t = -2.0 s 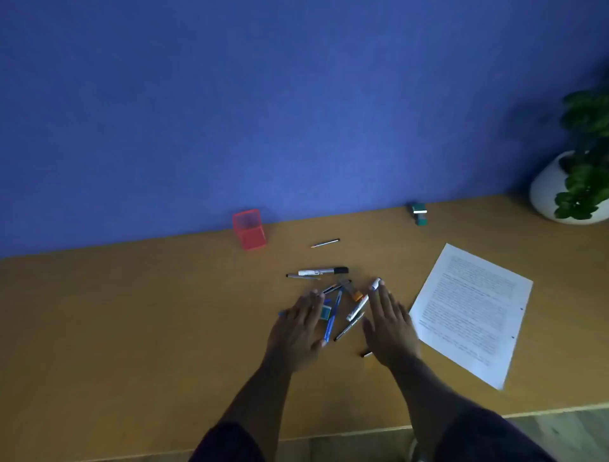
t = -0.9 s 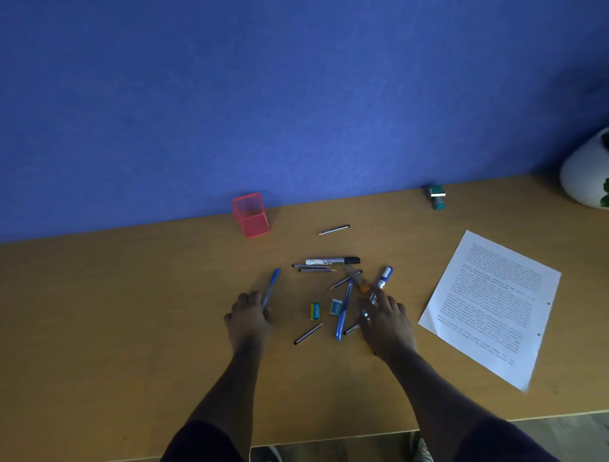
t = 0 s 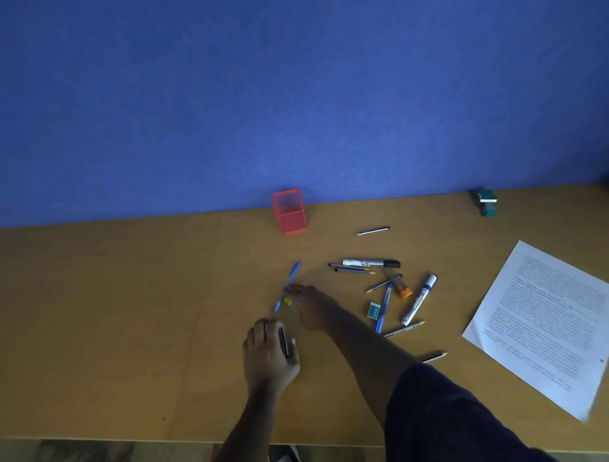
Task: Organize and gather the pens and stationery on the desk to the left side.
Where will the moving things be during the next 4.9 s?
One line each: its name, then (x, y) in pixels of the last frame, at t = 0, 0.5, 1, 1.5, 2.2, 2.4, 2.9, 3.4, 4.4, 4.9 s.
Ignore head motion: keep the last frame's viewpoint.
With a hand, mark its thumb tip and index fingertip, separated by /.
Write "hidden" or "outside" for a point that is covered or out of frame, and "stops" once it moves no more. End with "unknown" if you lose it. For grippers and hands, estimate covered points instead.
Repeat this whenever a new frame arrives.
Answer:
clear ballpoint pen with blue cap: (288, 284) (288, 284) (288, 284) (288, 284) (288, 284) (288, 284) (288, 284) (288, 284) (288, 284) (253, 272)
blue ballpoint pen: (383, 309) (383, 309) (383, 309) (383, 309) (352, 302) (344, 300) (321, 296) (285, 307) (285, 307) (259, 310)
white marker with black cap: (371, 263) (367, 263) (319, 278) (272, 287) (279, 308) (279, 308) (279, 308) (279, 308) (279, 308) (244, 339)
white marker with blue band: (420, 299) (420, 299) (420, 299) (420, 299) (417, 284) (416, 279) (380, 283) (382, 295) (389, 295) (389, 295)
clear glue bottle with orange cap: (400, 285) (400, 285) (400, 285) (400, 285) hidden hidden hidden hidden (324, 288) (290, 302)
teal and yellow eraser: (287, 301) (271, 304) (252, 314) stops
short black and silver pencil: (284, 341) (284, 345) (284, 348) (284, 352) (264, 357) stops
black and silver pencil: (404, 330) (404, 330) (404, 330) (404, 330) (394, 331) (399, 318) hidden hidden (278, 324) (278, 324)
black and silver pencil: (348, 267) (339, 270) (356, 275) (327, 285) (278, 291) (278, 291) (278, 291) (278, 291) (278, 291) (249, 293)
black and silver pencil: (355, 271) (342, 273) (316, 290) (308, 299) (241, 333) stops
left hand: (292, 349)/(280, 333) (287, 322)/(275, 295) (312, 308)/(305, 281) (274, 320)/(271, 304) (403, 335)/(396, 297) (389, 324)/(385, 294) (311, 327)/(318, 302) (286, 321)/(281, 301) (263, 323)/(259, 301) (270, 315)/(257, 285)
right hand: (303, 311)/(287, 291) (363, 280)/(343, 260) (326, 297)/(307, 279) (333, 301)/(317, 283) (414, 292)/(437, 277) (408, 297)/(419, 277) (377, 306)/(376, 277) (377, 324)/(385, 317) (332, 307)/(321, 291) (303, 325)/(285, 291)

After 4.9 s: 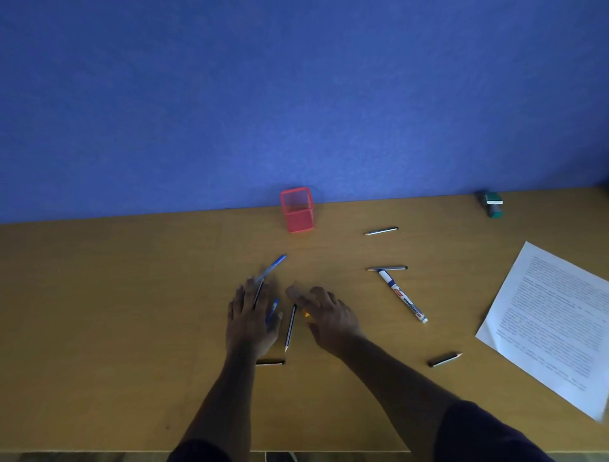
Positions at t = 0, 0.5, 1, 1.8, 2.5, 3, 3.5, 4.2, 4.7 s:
clear ballpoint pen with blue cap: (266, 271) (251, 283) stops
blue ballpoint pen: (272, 311) (271, 316) (264, 333) (264, 333) (264, 333) (264, 333) (269, 318) (262, 332) (262, 332)
white marker with black cap: (265, 340) (235, 363) (235, 351) (235, 351) (235, 351) (235, 351) (231, 369) (239, 333) (240, 328)
white marker with blue band: (402, 296) (402, 296) (408, 299) (366, 301) (305, 311) (316, 289) (283, 301) stops
clear glue bottle with orange cap: (300, 303) (274, 285) stops
teal and yellow eraser: (265, 314) (265, 314) (265, 314) (265, 314) (265, 314) (265, 314) (228, 339) (232, 331) (230, 334)
short black and silver pencil: (382, 231) (382, 231) (382, 231) (382, 231) (374, 250) (332, 295) (301, 297) (288, 300) (288, 300)
short black and silver pencil: (445, 359) (445, 359) (445, 359) (445, 359) (445, 359) (334, 291) (304, 295) (292, 298) (292, 298)
black and silver pencil: (387, 269) (387, 269) (397, 266) (363, 297) hidden hidden hidden hidden hidden
black and silver pencil: (258, 293) (252, 306) (247, 319) (247, 319) (247, 319) (247, 319) hidden hidden hidden
left hand: (279, 317)/(265, 285) (276, 324)/(256, 307) (395, 305)/(409, 278) (354, 314)/(358, 295) (297, 335)/(294, 332) (316, 307)/(311, 311) (293, 325)/(260, 306) (246, 349)/(221, 334) (272, 361)/(236, 341)
right hand: (314, 326)/(297, 291) (318, 332)/(304, 315) (440, 350)/(442, 345) (386, 296)/(382, 290) (389, 253)/(374, 241) (340, 294)/(333, 285) (306, 308)/(302, 282) (298, 348)/(292, 326) (287, 356)/(288, 334)

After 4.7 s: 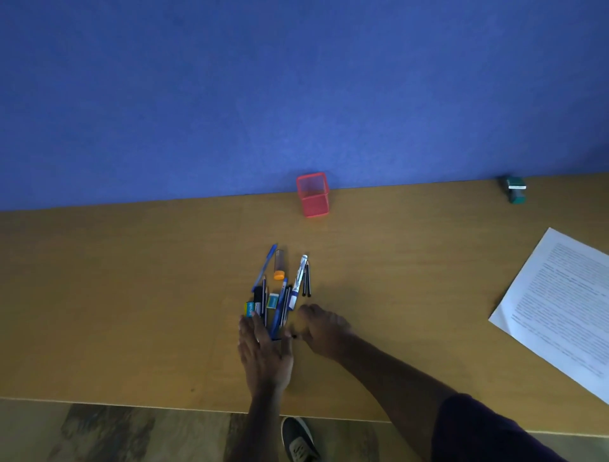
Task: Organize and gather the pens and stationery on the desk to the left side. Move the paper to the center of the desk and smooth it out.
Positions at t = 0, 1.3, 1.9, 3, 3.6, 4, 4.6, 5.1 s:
printed sheet of paper: (559, 307) (600, 301) (594, 301) (392, 267) (396, 279) (393, 278) (391, 285) (394, 293)
left hand: (288, 335)/(254, 315) (520, 317)/(497, 299) (520, 320)/(501, 308) (357, 315)/(354, 319) (353, 328)/(354, 304) (370, 337)/(358, 302) (373, 338)/(362, 320) (381, 355)/(365, 294)
right hand: (302, 331)/(303, 311) (565, 332)/outside (570, 331)/outside (435, 304)/(440, 304) (442, 316)/(455, 307) (425, 323)/(425, 293) (427, 335)/(427, 307) (428, 335)/(430, 302)

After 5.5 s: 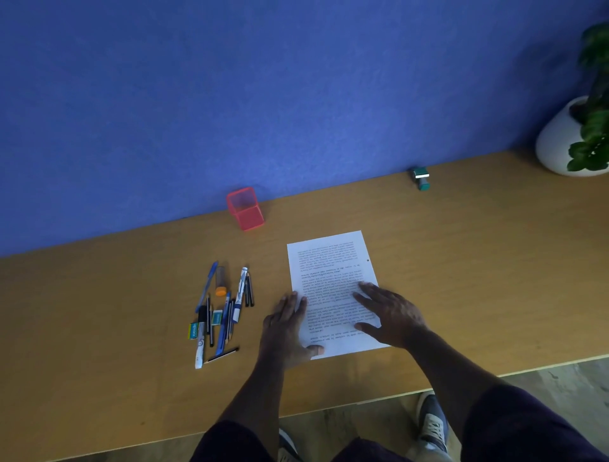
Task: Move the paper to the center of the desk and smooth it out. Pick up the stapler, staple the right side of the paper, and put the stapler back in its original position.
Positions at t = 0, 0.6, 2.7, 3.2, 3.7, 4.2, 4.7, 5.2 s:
small teal stamp (stapler): (422, 178) (422, 178) (416, 187) (385, 243) (360, 290) hidden hidden hidden
left hand: (323, 349)/(302, 296) (333, 328)/(312, 289) unknown
right hand: (356, 323)/(356, 291) (360, 319)/(361, 283) (419, 191)/(421, 189) (390, 254)/(387, 246) (362, 310)/(355, 297) (359, 305)/(373, 307) (364, 321)/(377, 323) (365, 324)/(376, 327)

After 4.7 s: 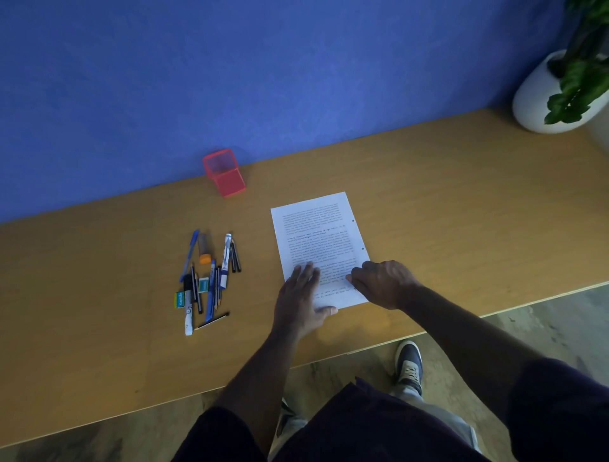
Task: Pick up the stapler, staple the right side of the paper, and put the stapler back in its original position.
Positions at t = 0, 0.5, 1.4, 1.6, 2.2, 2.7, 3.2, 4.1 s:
small teal stamp (stapler): hidden hidden hidden hidden hidden (377, 260) (382, 278) (378, 255)
left hand: (335, 310)/(316, 269) (332, 304)/(317, 269) (331, 305)/(316, 268) (330, 305)/(316, 268) (331, 306)/(317, 268) (332, 304)/(316, 267) (332, 305)/(316, 268) (338, 289)/(323, 268)
right hand: (353, 277)/(366, 279) (354, 280)/(364, 283) (353, 288)/(363, 288) (352, 287)/(362, 288) (353, 288)/(362, 290) (383, 253)/(386, 257) (388, 268)/(394, 274) (382, 270)/(378, 267)

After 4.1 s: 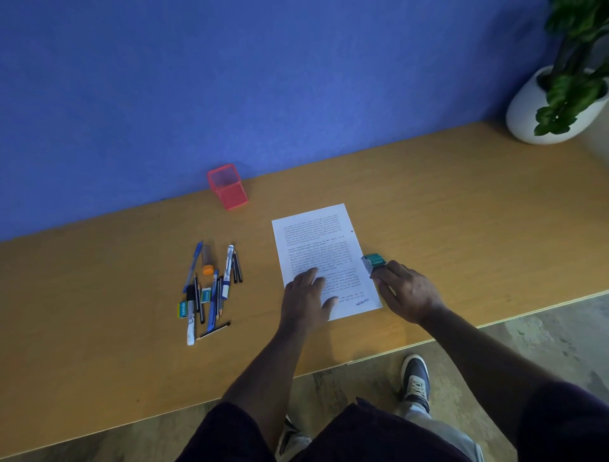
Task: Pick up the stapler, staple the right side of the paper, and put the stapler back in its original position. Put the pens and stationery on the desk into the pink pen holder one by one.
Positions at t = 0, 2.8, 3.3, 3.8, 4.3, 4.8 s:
small teal stamp (stapler): (375, 264) (400, 152) stops
left hand: (337, 298)/(322, 278) (388, 215)/(390, 206) (337, 276)/(335, 270) (316, 298)/(299, 274) (308, 297)/(305, 274) (298, 297)/(302, 276)
right hand: (379, 278)/(375, 276) (407, 195)/(406, 190) (382, 254)/(376, 250) (350, 292)/(347, 270) (360, 279)/(352, 259) (379, 274)/(353, 260)

